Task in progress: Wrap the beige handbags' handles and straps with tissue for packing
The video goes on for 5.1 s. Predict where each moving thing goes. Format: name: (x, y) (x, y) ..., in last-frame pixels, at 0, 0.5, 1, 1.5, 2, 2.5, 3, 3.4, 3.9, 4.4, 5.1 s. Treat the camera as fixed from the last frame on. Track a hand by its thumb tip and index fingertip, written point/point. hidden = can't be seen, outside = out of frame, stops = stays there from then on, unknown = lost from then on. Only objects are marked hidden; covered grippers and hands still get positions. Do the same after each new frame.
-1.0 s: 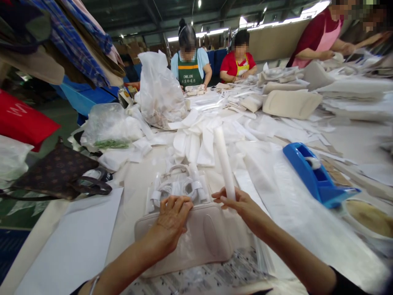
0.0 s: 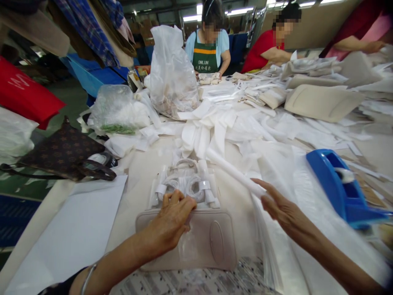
beige handbag with wrapped handles: (185, 225) (183, 228) (183, 229) (184, 228) (183, 228) (181, 228) (180, 231) (180, 233) (179, 232) (179, 235) (177, 227)
rolled white wrapping sheet: (236, 174) (251, 199) (221, 202) (215, 201) hidden hidden hidden hidden hidden hidden hidden
clear plastic band: hidden hidden hidden outside outside outside outside outside outside outside (182, 263)
left hand: (182, 226)/(193, 214) (181, 226)/(192, 217) (182, 225)/(193, 219) (181, 225)/(194, 218) (183, 224)/(196, 218) (182, 232)/(188, 215) (177, 255)/(190, 241) (175, 254)/(184, 244) (177, 258)/(187, 240) (178, 264)/(188, 241) (177, 261)/(186, 237)
right hand: (259, 196)/(253, 182) (285, 204)/(274, 197) (237, 204)/(223, 200) (218, 200)/(217, 186) (218, 205)/(213, 190) (207, 219)/(214, 189) (206, 222)/(208, 197) (205, 224)/(206, 199) outside/(191, 276) outside (175, 262)/(166, 267)

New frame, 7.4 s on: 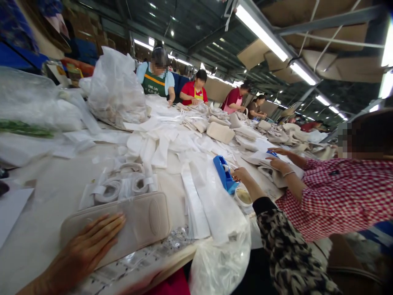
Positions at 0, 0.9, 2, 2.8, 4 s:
beige handbag with wrapped handles: (118, 217) (124, 218) (116, 221) (117, 220) (147, 200)
clear plastic band: (126, 232) (134, 230) (119, 239) (118, 239) (138, 201)
piece of clear tape: hidden (223, 174) (110, 211) (117, 219) hidden
left hand: (110, 237)/(127, 227) (110, 241)/(125, 227) (111, 242)/(123, 234) (110, 242)/(124, 228) (166, 183)/(163, 187)

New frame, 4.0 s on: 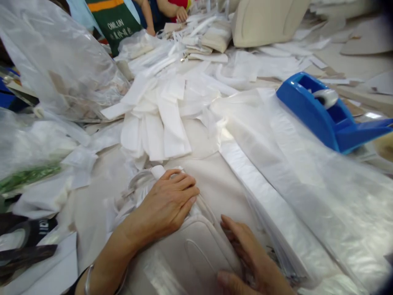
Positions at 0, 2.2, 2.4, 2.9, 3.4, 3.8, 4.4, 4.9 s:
beige handbag with wrapped handles: (178, 250) (158, 240) (165, 253) (171, 241) (169, 237) (173, 239) (174, 242) (174, 252)
clear plastic band: (161, 272) hidden (142, 290) (145, 281) (149, 272) (151, 264) (154, 273) (157, 280)
white wrapping strip: hidden hidden (165, 134) (228, 226) (222, 229) (231, 226) (216, 213) (201, 201)
left hand: (197, 198)/(196, 203) (188, 245)/(190, 219) (182, 246)/(188, 221) (183, 240)/(189, 217) (188, 251)/(189, 211) (194, 245)/(192, 201) (193, 248)/(189, 204) (204, 238)/(193, 202)

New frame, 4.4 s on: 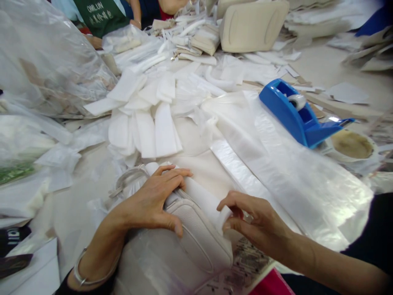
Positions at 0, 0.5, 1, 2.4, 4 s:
beige handbag with wrapped handles: (169, 234) (168, 243) (164, 242) (160, 243) outside
clear plastic band: (150, 262) (153, 270) (156, 270) (160, 263) outside
white wrapping strip: (208, 203) (194, 194) (198, 197) hidden hidden
left hand: (188, 235)/(183, 196) (197, 226)/(186, 195) (199, 226)/(187, 195) (194, 215)/(189, 197) unknown
right hand: (225, 220)/(224, 219) (198, 219)/(200, 220) (213, 222)/(207, 229) (188, 230)/(196, 203) outside

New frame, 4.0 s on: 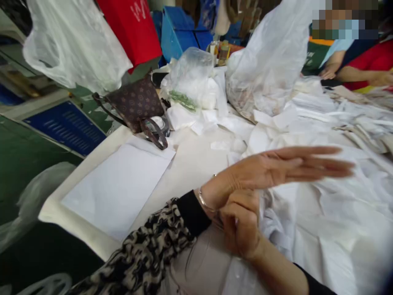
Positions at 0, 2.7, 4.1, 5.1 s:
beige handbag with wrapped handles: (212, 262) (244, 211) (211, 248) (203, 243)
white wrapping strip: hidden (238, 125) (186, 233) (187, 222)
right hand: (229, 209)/(223, 212) (190, 206)/(200, 211) (197, 241)/(202, 225) (196, 227)/(192, 224)

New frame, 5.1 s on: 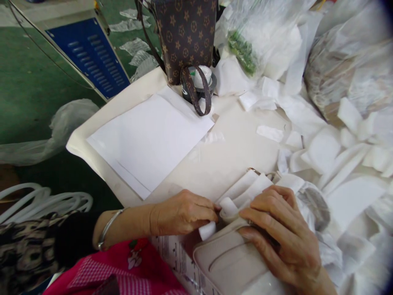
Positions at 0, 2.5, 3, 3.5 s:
beige handbag with wrapped handles: (258, 250) hidden outside outside

